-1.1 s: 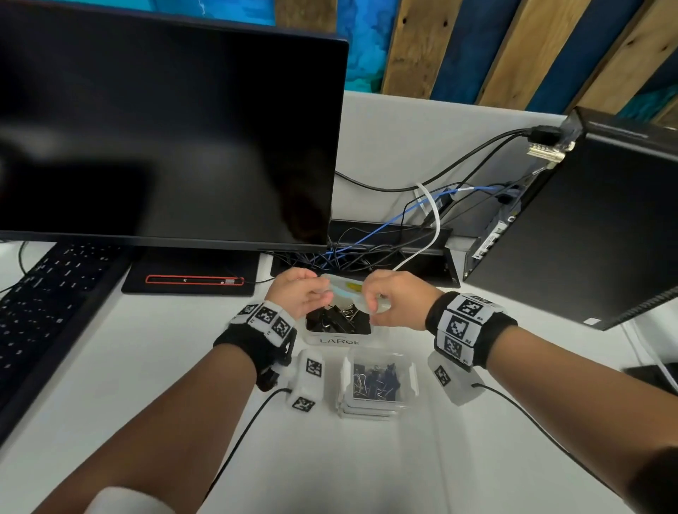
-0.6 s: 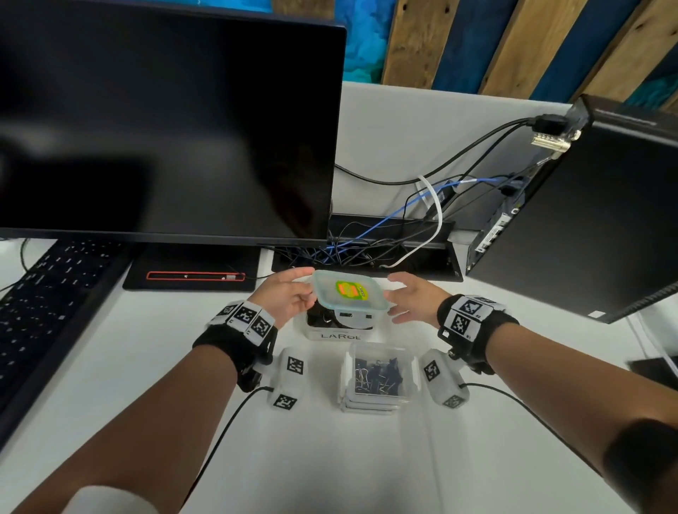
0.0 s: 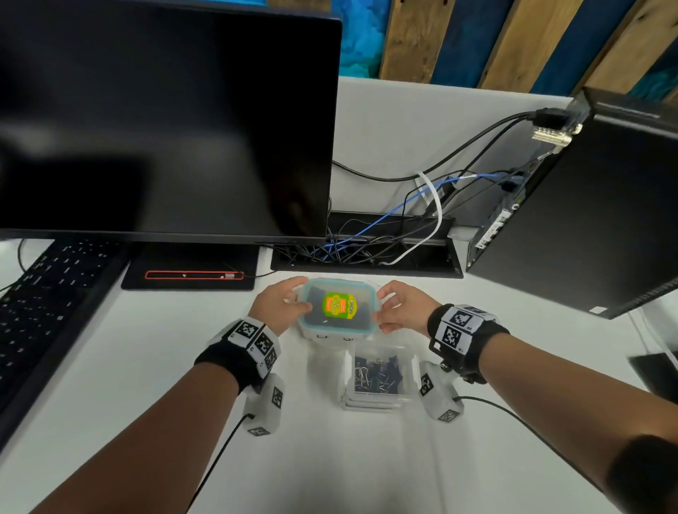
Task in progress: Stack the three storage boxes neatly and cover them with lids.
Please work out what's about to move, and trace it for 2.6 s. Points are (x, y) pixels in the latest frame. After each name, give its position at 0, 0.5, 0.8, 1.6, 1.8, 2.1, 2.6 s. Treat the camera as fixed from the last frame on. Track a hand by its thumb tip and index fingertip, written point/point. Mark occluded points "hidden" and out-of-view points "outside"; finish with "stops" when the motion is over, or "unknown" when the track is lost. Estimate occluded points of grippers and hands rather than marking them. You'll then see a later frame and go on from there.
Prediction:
left hand: (310, 302)/(307, 277) (311, 305)/(297, 299) (308, 304)/(298, 300) (344, 340)/(340, 286) (344, 340)/(340, 288) (341, 339)/(340, 286) (347, 344)/(338, 285)
right hand: (374, 320)/(378, 301) (370, 313)/(383, 322) (368, 314)/(381, 325) (371, 319)/(354, 284) (371, 320)/(353, 285) (374, 320)/(352, 292) (374, 320)/(349, 294)

